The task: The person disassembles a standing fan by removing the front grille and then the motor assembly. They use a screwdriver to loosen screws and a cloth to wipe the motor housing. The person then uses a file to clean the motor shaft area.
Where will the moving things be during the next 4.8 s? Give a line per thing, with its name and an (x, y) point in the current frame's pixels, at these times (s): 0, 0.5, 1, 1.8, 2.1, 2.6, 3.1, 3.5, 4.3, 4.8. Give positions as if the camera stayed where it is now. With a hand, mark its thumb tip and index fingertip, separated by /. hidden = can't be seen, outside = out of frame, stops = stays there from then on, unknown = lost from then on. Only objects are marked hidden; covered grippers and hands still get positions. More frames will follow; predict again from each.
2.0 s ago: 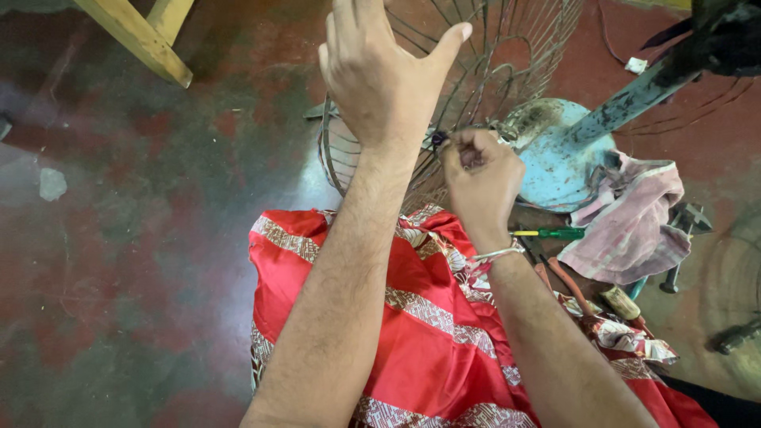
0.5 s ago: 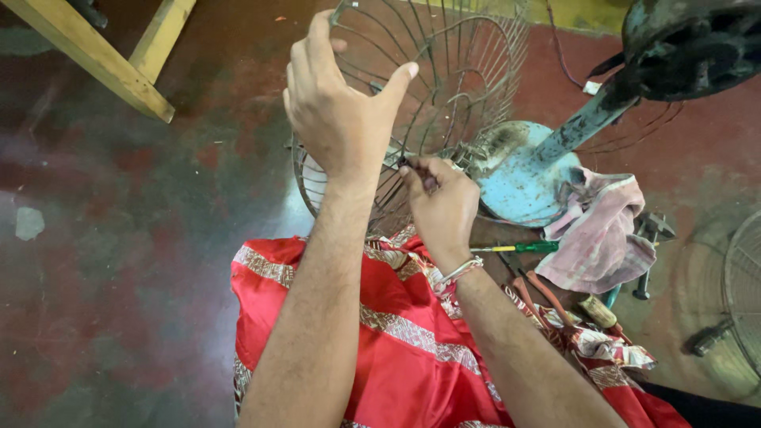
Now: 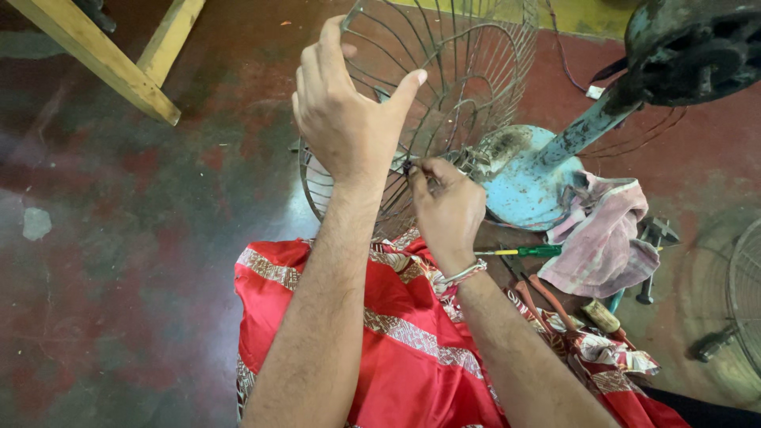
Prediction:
left hand: (417, 78)/(342, 17) (418, 78)/(341, 18) (416, 74)/(336, 20) (414, 74)/(337, 30) (415, 76)/(333, 25) (420, 73)/(351, 47) (423, 73)/(346, 42) (431, 75)/(362, 53) (433, 74)/(362, 55) (441, 76)/(371, 52)

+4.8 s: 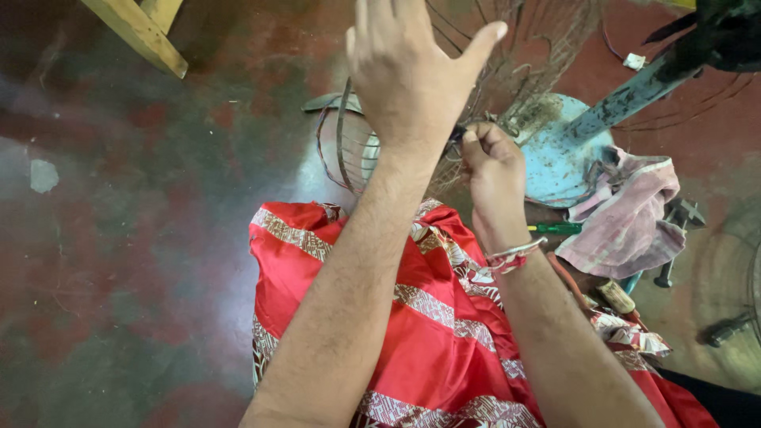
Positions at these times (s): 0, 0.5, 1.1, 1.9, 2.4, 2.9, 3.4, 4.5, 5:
wire fan grille: (487, 69) (493, 71) (485, 72) (495, 64) (493, 66) (475, 69) (503, 63) (502, 56) (477, 65)
small purple cloth scrap: (458, 133) (465, 134) (474, 135) (453, 135) (451, 134) (562, 155) (738, 201) stops
left hand: (496, 26)/outside (505, 33)/outside (487, 20)/outside (484, 26)/outside (485, 30)/outside (458, 19)/outside (471, 35)/outside (464, 32)/outside (418, 36)/outside
right hand: (466, 135)/(462, 143) (460, 140)/(469, 144) (492, 151)/(492, 159) (467, 132)/(478, 130) (457, 136)/(464, 136) (565, 153)/(557, 167) (671, 197)/(710, 181) (525, 131)/(530, 126) (511, 146)/(512, 151)

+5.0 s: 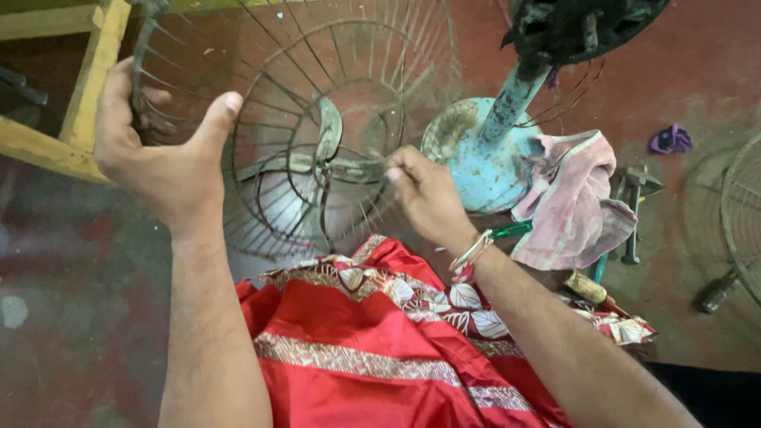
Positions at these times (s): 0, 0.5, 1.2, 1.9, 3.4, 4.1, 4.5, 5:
wire fan grille: (303, 119) (284, 98) (247, 56) hidden outside outside stops
pink towel: (573, 200) (573, 200) (573, 200) (573, 200) (573, 200) (573, 200) (576, 165) (665, 147)
left hand: (231, 113)/(161, 77) (226, 104)/(140, 77) (207, 93)/(91, 58) unknown
right hand: (391, 171)/(395, 175) (651, 107)/(653, 87) (499, 199)/(507, 171) unknown

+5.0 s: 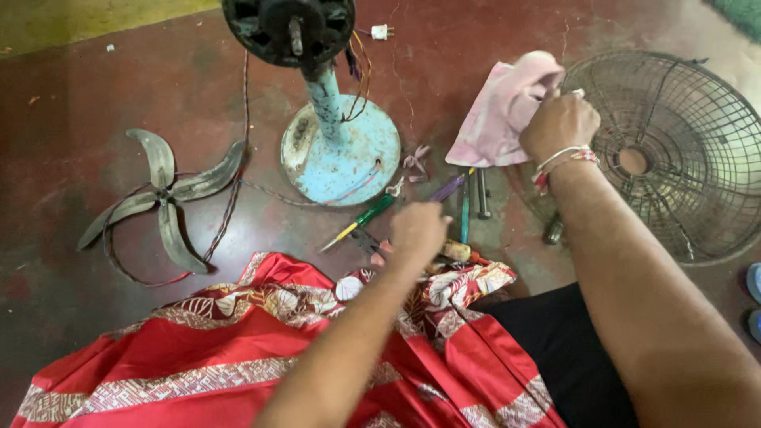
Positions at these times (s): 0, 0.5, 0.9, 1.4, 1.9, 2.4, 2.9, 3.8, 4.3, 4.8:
pink towel: (502, 113) (514, 116) (517, 135) stops
fan motor on blue stand: (319, 81) (319, 81) (319, 81) (316, 74) (313, 135) (253, 187) (219, 158) (291, 160) (296, 156) (289, 159)
thin file with green handle: (465, 208) (452, 195) (391, 155) (397, 155) (406, 106) (326, 155) (269, 179) (397, 2) outside outside
long purple cloth strip: outside outside outside outside outside outside outside outside (298, 39) (292, 34)
left hand: (450, 222)/(437, 222) (452, 222)/(436, 222) (397, 206)/(388, 201) (299, 91)/(313, 89) (308, 152)/(311, 148) (247, 229)/(115, 98) (220, 222)/(118, 70) outside outside/(255, 10) (250, 28)/outside
right hand: (543, 114)/(553, 93) (509, 167)/(510, 167) (381, 177)/(385, 186) (386, 133)/(375, 137) (403, 122)/(385, 126) (349, 161)/(338, 150) (291, 174)/(322, 192) (447, 34)/(421, 101) (449, 32)/(427, 95) (438, 34)/(419, 94)

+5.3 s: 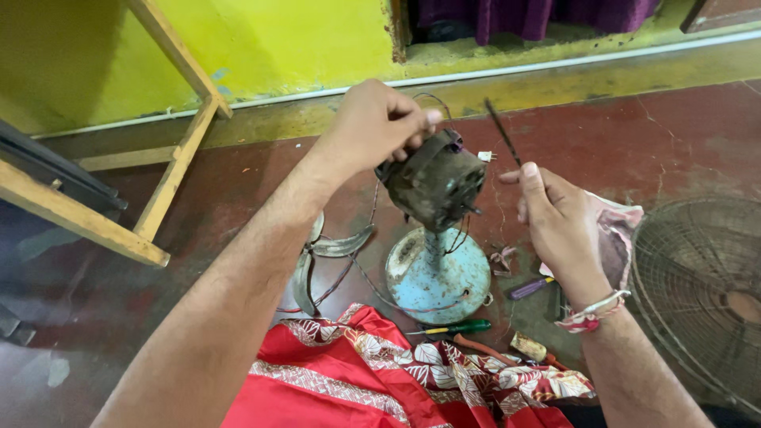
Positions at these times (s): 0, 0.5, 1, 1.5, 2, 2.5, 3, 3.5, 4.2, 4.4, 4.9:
fan motor on blue stand: (435, 220) (427, 222) (425, 223) (427, 221) (430, 216) (433, 215) (439, 219) (445, 220) (455, 223) stops
thin file with green handle: (509, 145) (499, 177) (496, 174) (487, 176) (489, 174) (488, 172) (497, 171) (499, 173) (499, 174) (503, 170) (519, 167)
long purple cloth strip: (449, 140) (401, 165) (395, 166) (401, 173) (358, 166) (392, 59) (453, 141) (459, 142) (466, 124) (468, 119) (477, 81)
left hand: (434, 120)/(424, 136) (392, 171)/(394, 164) (379, 165)/(378, 156) (404, 209)/(408, 211) (345, 182)/(353, 187) outside/(373, 5) (449, 115)/(433, 130) (431, 141)/(441, 137) (470, 143)/(462, 135) (473, 90)/(456, 105) (533, 2)/(511, 24)
right hand: (526, 168)/(505, 184) (475, 204)/(480, 208) (474, 206)/(482, 212) (468, 206)/(477, 213) (471, 205)/(481, 214) (475, 207)/(483, 216) (482, 208)/(478, 213) (482, 206)/(484, 217) (483, 208)/(483, 219) (485, 205)/(483, 213) (501, 200)/(498, 213)

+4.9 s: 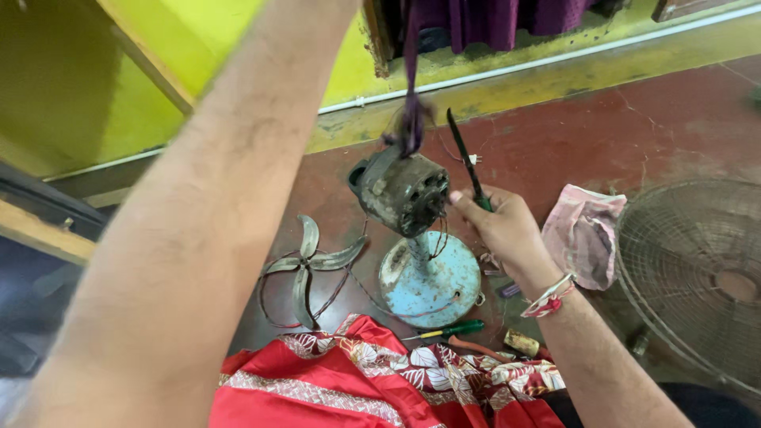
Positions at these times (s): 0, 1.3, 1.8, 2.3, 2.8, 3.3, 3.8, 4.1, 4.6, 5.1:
fan motor on blue stand: (414, 224) (397, 224) (381, 217) (384, 215) (379, 217) (370, 212) (373, 209) stops
thin file with green handle: (468, 164) (455, 139) (395, 223) (392, 219) (388, 226) (391, 204) (386, 204) (386, 208) (394, 209) (377, 213)
long purple cloth strip: (410, 89) (478, 212) stops
left hand: (453, 11)/(440, 33) (406, 141)/(395, 146) (370, 124)/(395, 140) (330, 187)/(342, 157) (323, 188)/(333, 160) (378, 229)/(376, 247) (377, 232)/(379, 235) (378, 231)/(390, 235) (376, 232)/(384, 240) (378, 232)/(386, 240)
right hand: (454, 196)/(454, 210) (482, 170)/(470, 180) (411, 230)/(437, 244) (407, 225)/(436, 240) (398, 228)/(426, 243) (412, 219)/(433, 227) (416, 226)/(395, 207) (418, 227)/(398, 214) (425, 227)/(409, 216) (401, 227)/(391, 216)

